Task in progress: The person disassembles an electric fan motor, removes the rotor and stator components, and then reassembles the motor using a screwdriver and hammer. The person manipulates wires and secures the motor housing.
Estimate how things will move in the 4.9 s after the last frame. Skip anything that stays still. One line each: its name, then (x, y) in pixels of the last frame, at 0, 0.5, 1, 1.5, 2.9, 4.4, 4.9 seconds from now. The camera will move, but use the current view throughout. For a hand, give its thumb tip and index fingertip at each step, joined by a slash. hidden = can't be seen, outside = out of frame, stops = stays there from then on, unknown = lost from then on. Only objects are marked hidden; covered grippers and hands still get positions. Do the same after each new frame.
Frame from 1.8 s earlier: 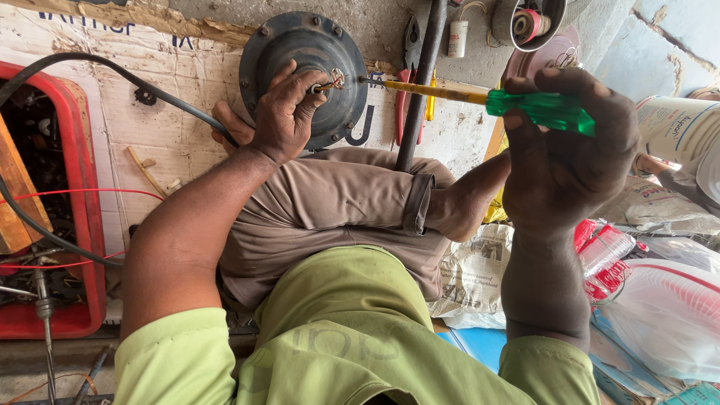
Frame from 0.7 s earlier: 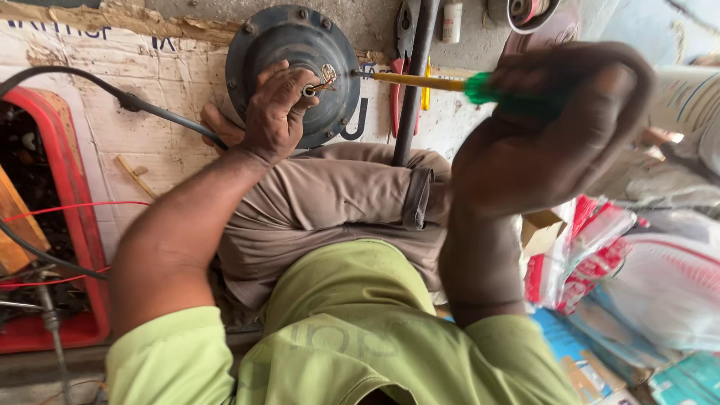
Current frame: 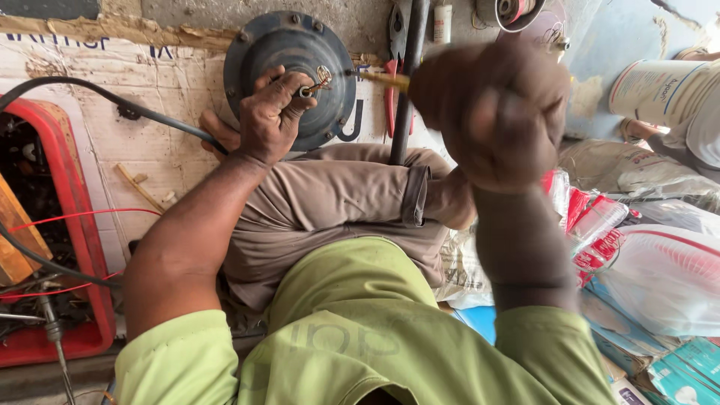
green-handled screwdriver: (399, 81) (453, 62) (448, 64) (525, 88) (461, 97) (428, 116) (418, 68)
fan motor housing with copper stator: (289, 79) (290, 83) (267, 79) (252, 71) (283, 69) (258, 68) (283, 70)
left hand: (314, 98)/(309, 77) (316, 111)/(290, 53) (294, 81)/(197, 29) (276, 83)/(188, 34) (307, 78)/(220, 43) (265, 82)/(211, 73) (235, 70)/(230, 68)
right hand: (500, 81)/(462, 80) (521, 24)/(513, 17) (427, 41)/outside (602, 38)/(613, 15) (487, 93)/(529, 94) (431, 36)/(409, 35) (402, 76)/(413, 56)

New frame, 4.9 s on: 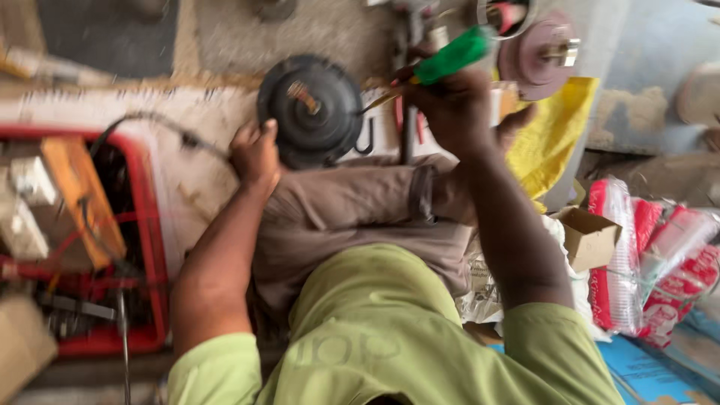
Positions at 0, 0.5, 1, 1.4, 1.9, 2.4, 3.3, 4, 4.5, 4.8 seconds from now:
green-handled screwdriver: (414, 79) (422, 67) (410, 72) (405, 69) (403, 78) (472, 21) (442, 23) (439, 29) stops
left hand: (270, 113)/(268, 114) (290, 151)/(285, 135) (297, 147)/(284, 150) (293, 152)/(284, 152) (296, 149)/(282, 151) (298, 148)/(282, 145) (295, 163)/(283, 152) (277, 139)/(277, 135) (295, 71)/(284, 59) (291, 64)/(280, 76)
right hand: (404, 92)/(411, 72) (405, 90)/(416, 64) (399, 89)/(409, 57) (393, 93)/(396, 60) (387, 92)/(396, 65) (468, 42)/(466, 25) (449, 58)/(446, 40) (353, 118)/(352, 109) (368, 109)/(371, 108) (360, 109)/(364, 111)

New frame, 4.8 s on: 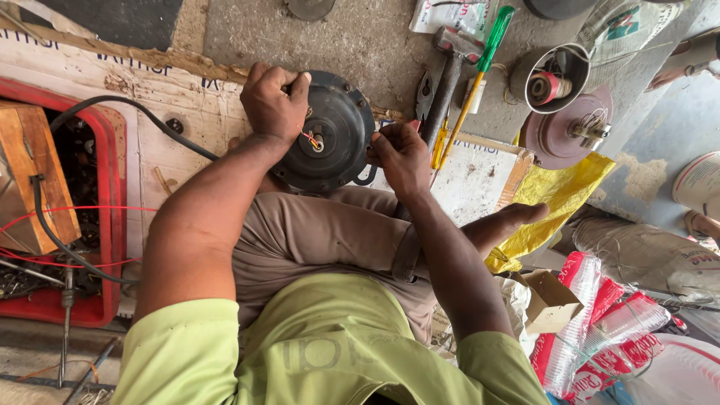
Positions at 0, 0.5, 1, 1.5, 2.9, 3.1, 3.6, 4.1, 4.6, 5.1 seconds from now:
green-handled screwdriver: (477, 83) (477, 83) (477, 83) (477, 83) (477, 83) (477, 83) (477, 83) (477, 83) (480, 77) (668, 86)
fan motor housing with copper stator: (319, 132) (318, 131) (318, 132) (318, 131) (325, 133) (325, 132) (327, 125) (339, 112) (351, 109) (358, 98)
round brown motor end cover: hidden hidden hidden hidden hidden hidden hidden (344, 143) (354, 135) (363, 123)
left hand: (312, 63)/(297, 72) (308, 56)/(291, 66) (304, 53)/(290, 60) (313, 64)/(304, 58) (167, 88)/(151, 81) (196, 95)/(148, 80) (290, 84)/(295, 77) (332, 123)/(282, 74) (351, 109)/(317, 77) (346, 90)/(324, 53)
right hand: (373, 129)/(376, 129) (378, 124)/(381, 124) (381, 120)/(384, 121) (383, 117)/(385, 118) (373, 126)/(372, 123) (380, 123)/(376, 122) (377, 107)/(382, 95) (393, 103)/(384, 112) (447, 104)/(458, 110) (577, 90)/(579, 87)

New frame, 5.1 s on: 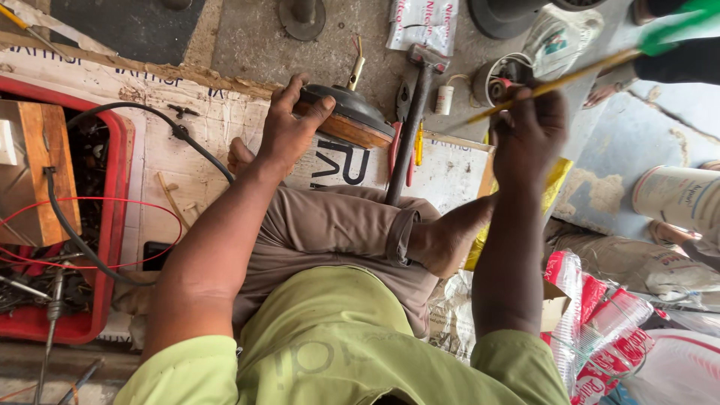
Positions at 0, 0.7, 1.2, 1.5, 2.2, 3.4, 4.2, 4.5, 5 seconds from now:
green-handled screwdriver: (585, 70) (571, 127) (553, 121) (530, 115) (495, 110) (413, 194) (597, 115) (549, 124) (448, 94)
fan motor housing with copper stator: (343, 109) (359, 111) (357, 111) (355, 107) (344, 102) (353, 98) (345, 96) stops
round brown motor end cover: (349, 132) (368, 132) (369, 132) (370, 130) (372, 133) (381, 119) (365, 114) (371, 128) (374, 136)
left hand: (333, 100)/(312, 74) (365, 120)/(375, 99) (365, 121)/(375, 102) (375, 118)/(383, 96) (389, 114)/(393, 99) (386, 111)/(382, 72) (366, 124)/(362, 73) (367, 103)/(362, 87) (364, 115)/(361, 79)
right hand: (522, 88)/(523, 86) (456, 114)/(478, 107) (443, 114)/(459, 105) (428, 108)/(444, 107) (682, 80)/(683, 31) (373, 277)/(380, 247) outside/(698, 158) (626, 157)/(614, 152) (441, 114)/(448, 116)

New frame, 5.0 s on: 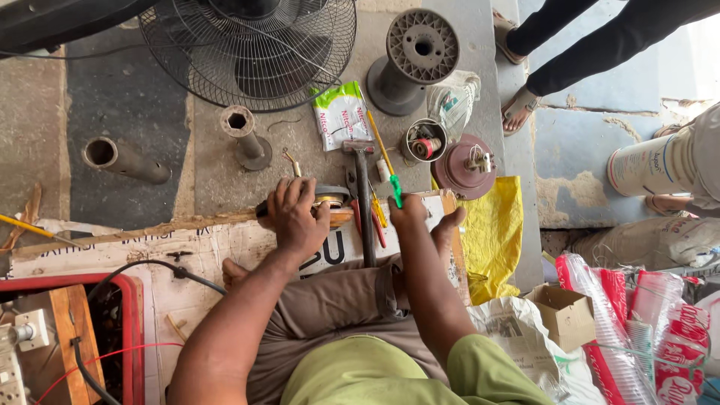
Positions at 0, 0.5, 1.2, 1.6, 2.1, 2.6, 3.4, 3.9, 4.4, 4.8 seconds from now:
fan motor housing with copper stator: (306, 199) (307, 199) (307, 193) (305, 193) (302, 192) (302, 196) (319, 218) (302, 224) (268, 228) (188, 276)
round brown motor end cover: (333, 217) (320, 227) (344, 271) (415, 229) (433, 185) (410, 202) (405, 211) stops
grey plastic spool: (412, 63) (412, 63) (412, 63) (412, 63) (412, 63) (412, 63) (412, 63) (421, 90) (423, 111) (318, 175)
left hand: (325, 205)/(312, 180) (321, 196)/(317, 178) (313, 180)/(311, 169) (305, 181)/(298, 167) (299, 184)/(291, 171) (293, 193)/(287, 183) (324, 246)/(297, 206) (307, 253)/(281, 212) (278, 242)/(264, 228) (177, 315)/(159, 277)
right hand: (388, 181)/(396, 180) (315, 239)/(336, 199) (401, 292)/(408, 272) (461, 250)/(479, 232) (457, 194)/(469, 180) (418, 218)/(429, 209) (402, 169)/(403, 170) (440, 83)/(436, 77) (458, 166)/(458, 135) (358, 191)/(355, 180)

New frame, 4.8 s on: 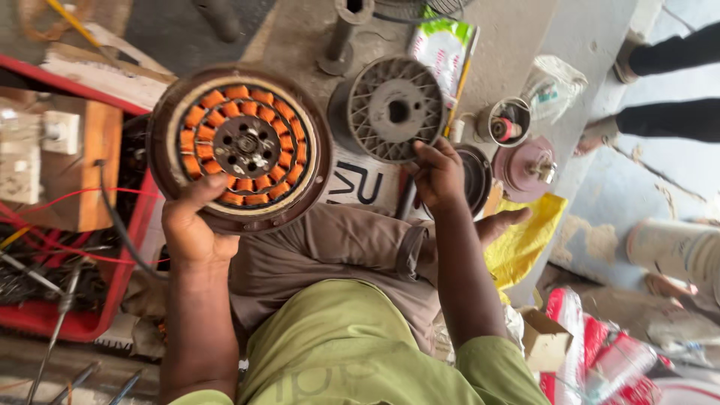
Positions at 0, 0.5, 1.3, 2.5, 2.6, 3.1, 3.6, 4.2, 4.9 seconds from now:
fan motor housing with copper stator: (241, 149) (322, 76) (379, 111) (372, 108) (366, 108) (358, 112) (351, 109) (358, 105) (353, 110)
grey plastic spool: (388, 109) (410, 135) hidden hidden hidden hidden hidden hidden hidden
metal-handled hammer: (407, 197) (407, 197) (407, 197) (407, 197) (407, 197) (441, 163) (504, 183) (461, 234) (496, 235)
left hand: (220, 182)/(211, 136) (274, 107)/(274, 57) (361, 121)/(364, 105) (380, 156)/(343, 52) (395, 159)/(357, 49) (403, 165)/(361, 52) (380, 164)/(362, 49) (380, 167)/(376, 49) (394, 159)/(363, 45)
right hand: (420, 143)/(421, 131) (466, 81)/(423, 75) (438, 118)/(421, 112) (428, 146)/(423, 134) (430, 154)/(425, 150) (414, 173)/(417, 158) (450, 233)/(467, 190) (419, 240)/(443, 201) (449, 247)/(467, 209)

